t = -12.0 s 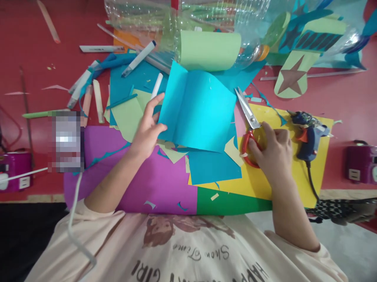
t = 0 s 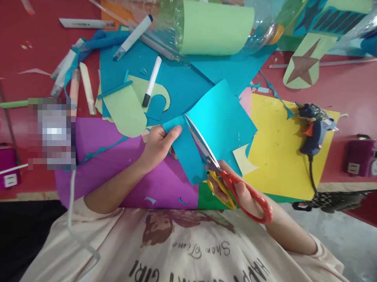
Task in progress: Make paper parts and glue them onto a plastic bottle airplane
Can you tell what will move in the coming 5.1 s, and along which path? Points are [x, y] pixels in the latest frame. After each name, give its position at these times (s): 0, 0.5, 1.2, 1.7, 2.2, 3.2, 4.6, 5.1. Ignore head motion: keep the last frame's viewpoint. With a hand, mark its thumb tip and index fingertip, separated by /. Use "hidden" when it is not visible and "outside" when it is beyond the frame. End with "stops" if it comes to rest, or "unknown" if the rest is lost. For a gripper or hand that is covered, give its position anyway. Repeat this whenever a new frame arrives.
blue paper strip: hidden hidden hidden [187, 148] [188, 147] [220, 124] [188, 125] [186, 123]
scissors with red and yellow handles: [217, 169] [214, 166] [213, 166] [219, 162] [250, 116] [239, 111] stops
orange-capped plastic bottle wrapped in green paper: [217, 29] [217, 29] [217, 29] [217, 29] [217, 29] [217, 29] hidden [267, 184]
left hand: [187, 127]/[161, 144] [191, 130]/[166, 147] [189, 131]/[166, 146] [185, 129]/[166, 144] [187, 126]/[174, 140] [186, 134]/[184, 132] [185, 132]/[193, 121] [184, 131]/[191, 118]
right hand: [240, 185]/[207, 179] [227, 182]/[212, 181] [222, 182]/[208, 177] [230, 171]/[213, 172] [254, 130]/[247, 114] [233, 122]/[238, 127] unknown

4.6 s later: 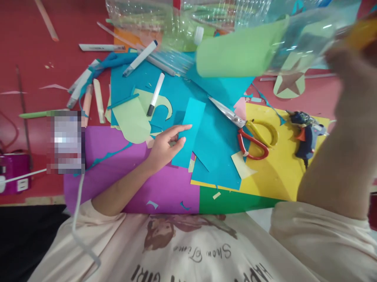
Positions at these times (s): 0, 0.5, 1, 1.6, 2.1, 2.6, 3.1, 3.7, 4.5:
blue paper strip: [189, 132] [187, 130] [186, 126] [185, 125] [183, 124] [183, 125] [182, 126] [181, 138] [176, 129]
scissors with red and yellow handles: [242, 125] [242, 125] [243, 126] [242, 87] [236, 79] stops
orange-capped plastic bottle wrapped in green paper: hidden [261, 184] [232, 201] [232, 201] [232, 201] [242, 166] [244, 134] [236, 141] [233, 131]
left hand: [186, 138]/[194, 128] [185, 137]/[192, 125] [186, 133]/[189, 122] [184, 132]/[188, 120] [182, 131]/[184, 119] [179, 134]/[184, 117] [180, 135]/[183, 115] [185, 143]/[192, 122] [184, 132]/[181, 118]

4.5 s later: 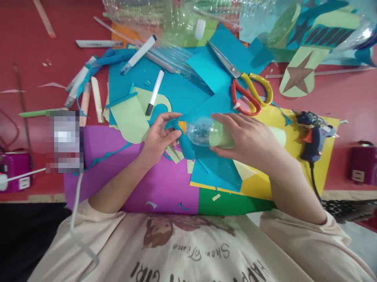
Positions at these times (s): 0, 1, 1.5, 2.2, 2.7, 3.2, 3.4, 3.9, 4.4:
blue paper strip: [176, 129] [173, 135] [171, 137] [169, 143] [169, 144] [169, 142] [169, 144] [169, 146] [169, 147]
orange-capped plastic bottle wrapped in green paper: [234, 133] [234, 134] [231, 136] [228, 140] stops
left hand: [183, 132]/[181, 118] [186, 142]/[184, 125] [190, 149]/[187, 122] [191, 159]/[190, 126] [193, 160]/[191, 127] [191, 158]/[192, 126] [191, 158]/[193, 127] [191, 160]/[196, 129] [191, 163]/[196, 129]
right hand: [210, 144]/[209, 120] [213, 144]/[206, 118] [209, 145]/[202, 115] [207, 151]/[199, 119] [188, 160]/[194, 111] [196, 153]/[197, 124] [195, 154]/[196, 121] [193, 158]/[194, 123] [193, 160]/[194, 122]

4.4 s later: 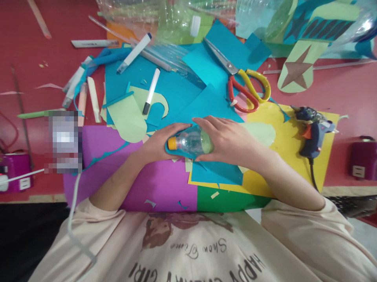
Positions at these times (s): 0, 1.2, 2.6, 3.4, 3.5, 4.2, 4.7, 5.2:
blue paper strip: [166, 146] [168, 145] [168, 146] [177, 133] stops
orange-capped plastic bottle wrapped in green paper: [223, 139] [224, 138] [224, 138] [230, 129] stops
left hand: [188, 161]/[193, 127] [192, 160]/[194, 128] [191, 159]/[194, 128] [180, 139]/[171, 130] [180, 137]/[173, 130] [175, 135]/[175, 134] [174, 133]/[176, 134] [181, 134]/[175, 132]
right hand: [191, 158]/[191, 121] [194, 154]/[195, 128] [195, 153]/[195, 130] [197, 142]/[203, 115] [197, 142]/[203, 115] [196, 143]/[202, 119] [195, 143]/[203, 118] [198, 144]/[205, 116]

